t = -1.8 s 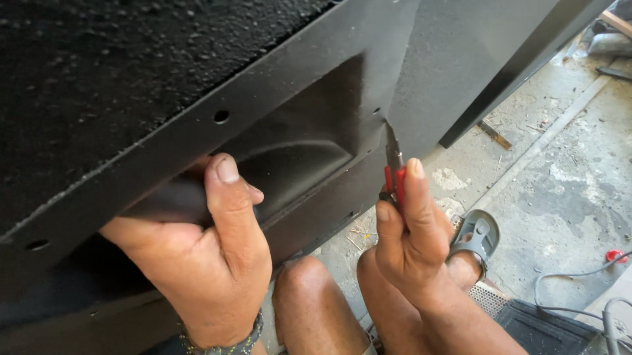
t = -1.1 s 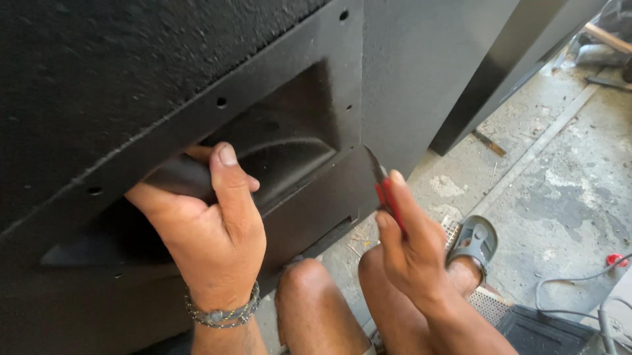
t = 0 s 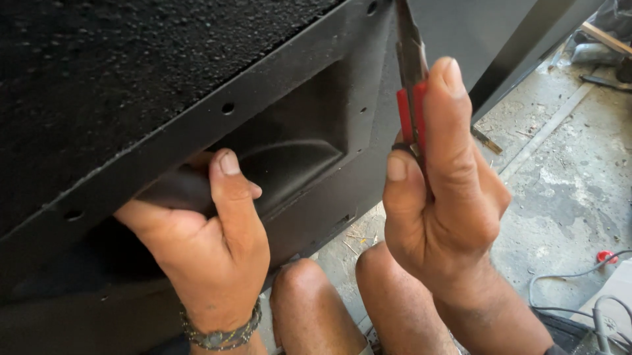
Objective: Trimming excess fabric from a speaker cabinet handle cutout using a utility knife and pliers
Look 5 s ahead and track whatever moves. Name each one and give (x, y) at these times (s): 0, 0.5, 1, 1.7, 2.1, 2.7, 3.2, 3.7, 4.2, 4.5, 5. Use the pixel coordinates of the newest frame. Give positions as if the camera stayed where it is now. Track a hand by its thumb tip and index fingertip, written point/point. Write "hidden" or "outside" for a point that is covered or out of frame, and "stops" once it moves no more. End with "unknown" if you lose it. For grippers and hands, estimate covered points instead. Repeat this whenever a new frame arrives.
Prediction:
red utility knife: (414, 106) (411, 141) (399, 180) (443, 186) (435, 108) (422, 117) (408, 176) (396, 187) (446, 134) (428, 100) (418, 107)
left hand: (226, 161)/(145, 143) (228, 162)/(161, 149) (224, 157)/(136, 140) (218, 158)/(135, 133) (228, 163)/(172, 144) (225, 159)/(142, 144) (225, 158)/(146, 147) (228, 147)/(143, 127) (203, 168)/(115, 118) (207, 168)/(135, 129) (207, 165)/(135, 133)
right hand: (400, 151)/(449, 83) (402, 176)/(438, 121) (393, 204)/(418, 165) (429, 209)/(473, 166) (418, 151)/(479, 77) (411, 158)/(461, 98) (400, 199)/(427, 161) (392, 207)/(410, 171) (430, 169)/(481, 105) (414, 146)/(468, 70) (407, 150)/(454, 88)

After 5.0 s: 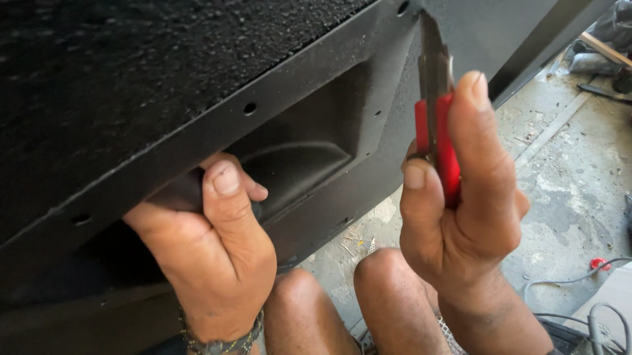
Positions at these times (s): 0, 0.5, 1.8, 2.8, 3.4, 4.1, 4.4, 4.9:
red utility knife: (436, 118) (408, 182) (455, 122) (435, 124) (410, 183) (400, 194) (444, 186) (447, 105)
left hand: (222, 170)/(151, 136) (220, 175)/(152, 135) (219, 172)/(133, 122) (215, 177)/(142, 139) (217, 175)/(143, 132) (227, 159)/(155, 111) (222, 162)/(150, 119) (218, 171)/(144, 128)
right hand: (422, 160)/(476, 102) (402, 205)/(429, 164) (435, 168)/(501, 92) (430, 169)/(472, 98) (407, 209)/(430, 161) (397, 218)/(412, 178) (432, 212)/(466, 160) (429, 155)/(492, 80)

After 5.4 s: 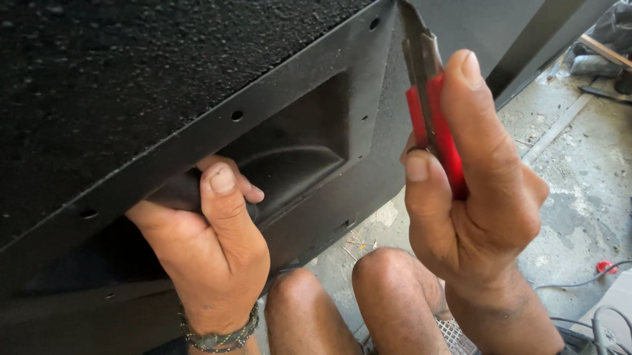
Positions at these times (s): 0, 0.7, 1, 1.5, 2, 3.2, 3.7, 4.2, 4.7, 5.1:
red utility knife: (430, 104) (415, 151) (409, 171) (396, 186) (396, 196) (415, 124) (406, 169) (400, 182) (396, 190) (392, 192)
left hand: (217, 171)/(154, 135) (211, 177)/(142, 139) (212, 180)/(136, 138) (214, 165)/(146, 125) (224, 166)/(181, 133) (212, 176)/(153, 145) (208, 180)/(135, 138) (211, 174)/(144, 133) (215, 176)/(151, 135) (209, 165)/(148, 132)
right hand: (418, 152)/(465, 77) (408, 182)/(440, 129) (405, 193)/(432, 149) (393, 204)/(408, 167) (395, 216)/(410, 178) (413, 170)/(443, 90) (405, 197)/(427, 141) (400, 209)/(415, 161) (396, 212)/(413, 171) (393, 219)/(403, 173)

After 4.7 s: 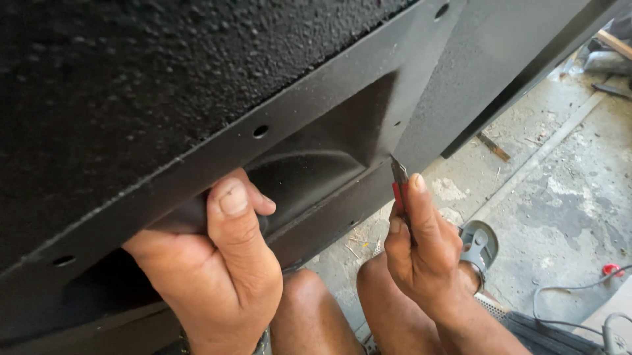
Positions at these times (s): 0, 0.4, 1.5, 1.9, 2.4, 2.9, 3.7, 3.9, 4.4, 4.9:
red utility knife: (402, 195) (397, 196) (440, 142) (424, 183) (412, 195) (411, 200) (453, 123) (446, 121) (445, 176) (424, 199)
left hand: (222, 187)/(159, 147) (216, 175)/(155, 143) (223, 192)/(173, 161) (215, 199)/(159, 154) (222, 193)/(147, 156) (233, 196)/(211, 171) (224, 192)/(173, 166) (227, 193)/(174, 165) (213, 209)/(154, 172) (213, 215)/(188, 192)
right hand: (401, 216)/(419, 176) (398, 223)/(409, 178) (441, 185)/(471, 120) (427, 216)/(446, 167) (414, 220)/(423, 178) (407, 223)/(424, 187) (447, 175)/(493, 97) (440, 172)/(488, 94) (445, 211)/(478, 157) (425, 227)/(451, 187)

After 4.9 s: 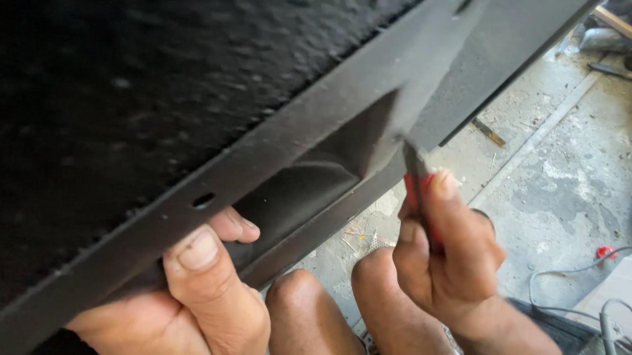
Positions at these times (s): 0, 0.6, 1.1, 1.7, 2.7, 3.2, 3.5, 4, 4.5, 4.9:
red utility knife: (420, 189) (406, 196) (407, 205) (502, 280) (554, 277) outside outside (435, 276) (407, 240) (387, 253)
black recessed speaker handle: (217, 237) (217, 237) (190, 230) (205, 276) hidden hidden hidden hidden hidden hidden
left hand: (175, 221)/(138, 198) (172, 219)/(153, 193) (179, 218)/(48, 174) (204, 240)/(151, 192) unknown
right hand: (420, 218)/(449, 177) (407, 222)/(418, 185) (407, 231)/(418, 188) (500, 302)/(506, 256) (563, 286)/(581, 238) outside outside/(599, 327) (437, 324)/(474, 231) (397, 289)/(485, 255) (384, 284)/(448, 233)

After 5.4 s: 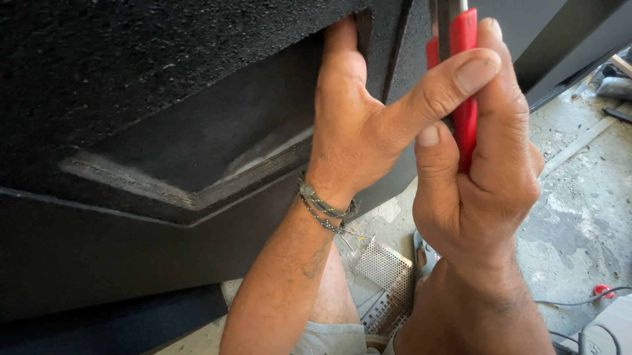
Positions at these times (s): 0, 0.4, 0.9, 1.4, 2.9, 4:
red utility knife: (452, 57) (452, 57) (456, 59) (454, 60) (456, 65) (436, 89)
left hand: (471, 76)/(406, 9) (471, 79)/(412, 3) (473, 78)/outside (471, 84)/(414, 2) (463, 81)/(421, 8) (447, 90)/(409, 3)
right hand: (433, 117)/(490, 48) (434, 116)/(491, 43) (436, 114)/(496, 41) (432, 116)/(491, 46) (435, 118)/(487, 44) (418, 132)/(462, 68)

